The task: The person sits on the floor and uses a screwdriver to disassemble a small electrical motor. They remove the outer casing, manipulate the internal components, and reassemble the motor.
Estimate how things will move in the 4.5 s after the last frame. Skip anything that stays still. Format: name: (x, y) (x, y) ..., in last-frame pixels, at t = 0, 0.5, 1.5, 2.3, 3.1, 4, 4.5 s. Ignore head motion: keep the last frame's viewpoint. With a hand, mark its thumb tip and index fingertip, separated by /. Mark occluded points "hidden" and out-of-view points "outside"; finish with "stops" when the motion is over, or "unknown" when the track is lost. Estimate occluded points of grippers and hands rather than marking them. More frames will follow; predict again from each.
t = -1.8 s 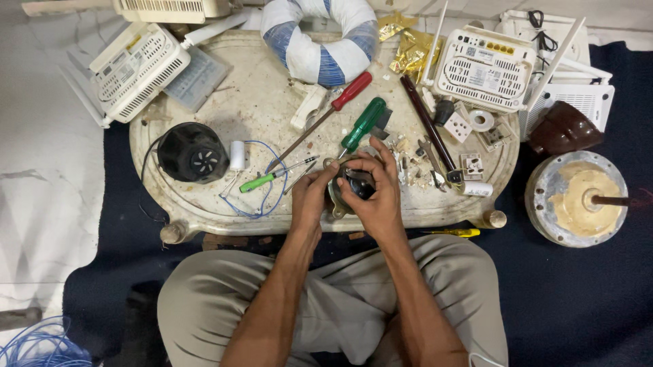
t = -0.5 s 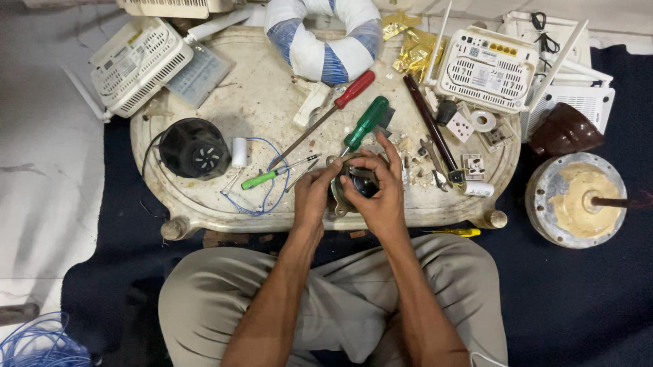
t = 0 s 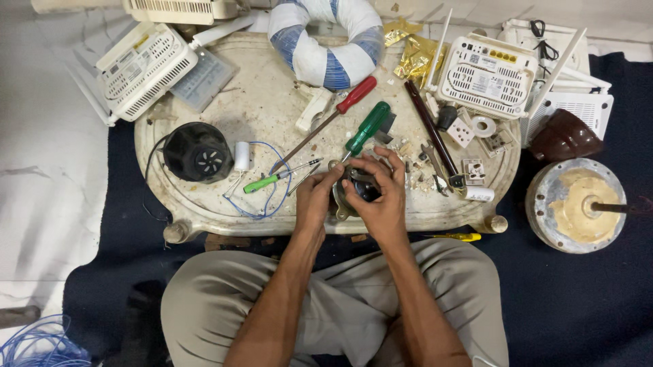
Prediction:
left hand: (337, 166)/(341, 176) (338, 165)/(339, 175) (337, 164)/(341, 173) (340, 163)/(334, 172) (338, 162)/(329, 169) stops
right hand: (345, 185)/(355, 165) (344, 184)/(355, 166) (349, 180)/(359, 165) (356, 175)/(359, 163) (355, 174)/(360, 163) (341, 183)/(356, 159) (342, 182)/(355, 157)

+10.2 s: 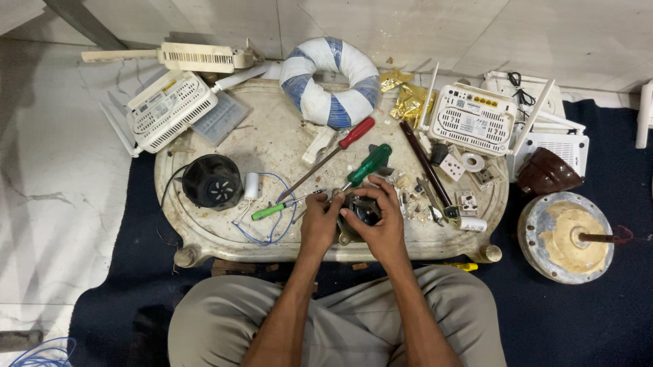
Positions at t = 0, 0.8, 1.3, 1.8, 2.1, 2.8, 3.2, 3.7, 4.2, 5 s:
left hand: (341, 195)/(324, 198) (340, 195)/(332, 202) (340, 195)/(334, 202) (340, 195)/(333, 203) (340, 194)/(334, 203) (341, 194)/(333, 202) (342, 194)/(336, 202) (340, 192)/(333, 205) (325, 193)/(329, 206) (338, 205)/(342, 201)
right hand: (343, 213)/(356, 192) (344, 214)/(358, 190) (343, 213)/(354, 193) (344, 214)/(358, 189) (343, 215)/(354, 191) (350, 205)/(356, 192) (355, 202)/(356, 190) (355, 201)/(354, 188) (355, 200)/(355, 187) (375, 193)/(377, 184)

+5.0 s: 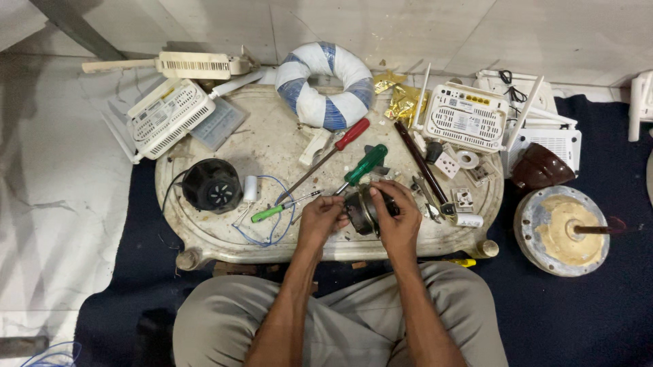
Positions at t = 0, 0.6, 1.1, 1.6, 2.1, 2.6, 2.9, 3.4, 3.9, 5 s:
small black electric motor with metal flange: (369, 210) (372, 211) (373, 209) (361, 215) stops
left hand: (340, 205)/(344, 201) (327, 206)/(322, 207) (298, 206)/(283, 208) (338, 193)/(336, 191) (342, 200)/(339, 195) (314, 208)/(312, 212) (304, 222)/(303, 222) (327, 191)/(324, 190) (366, 218)/(358, 203) (319, 193)/(325, 191)
right hand: (375, 192)/(377, 183) (377, 193)/(378, 184) (377, 191)/(379, 181) (353, 203)/(356, 190) (344, 208)/(349, 193) (343, 205)/(348, 194) (354, 201)/(356, 186) (362, 208)/(364, 188) (367, 201)/(364, 188) (371, 196)/(368, 183)

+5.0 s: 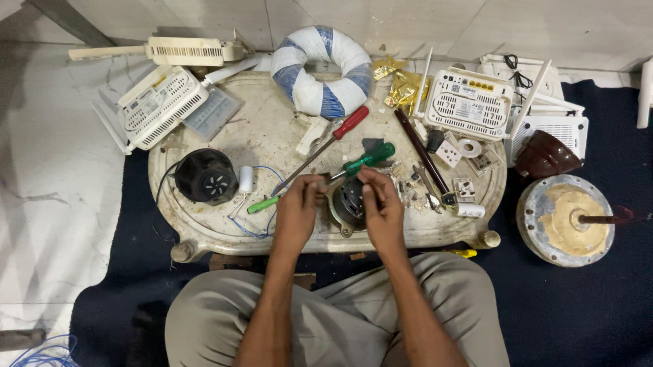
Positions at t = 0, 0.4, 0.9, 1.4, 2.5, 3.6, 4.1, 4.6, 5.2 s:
small black electric motor with metal flange: (352, 205) (348, 203) (350, 201) (350, 200) (344, 187) (346, 193) stops
left hand: (313, 183)/(320, 181) (286, 188)/(291, 184) (267, 201)/(259, 196) (312, 188)/(308, 185) (316, 191)/(320, 193) (322, 185)/(316, 203) (322, 185)/(321, 204) (329, 184)/(322, 198) (328, 184)/(322, 199)
right hand: (367, 186)/(364, 172) (354, 192)/(358, 175) (337, 211)/(357, 176) (336, 215)/(355, 180) (342, 197)/(345, 181) (336, 196)/(343, 189) (338, 198)/(343, 190) (341, 194)/(350, 191) (341, 196)/(351, 192)

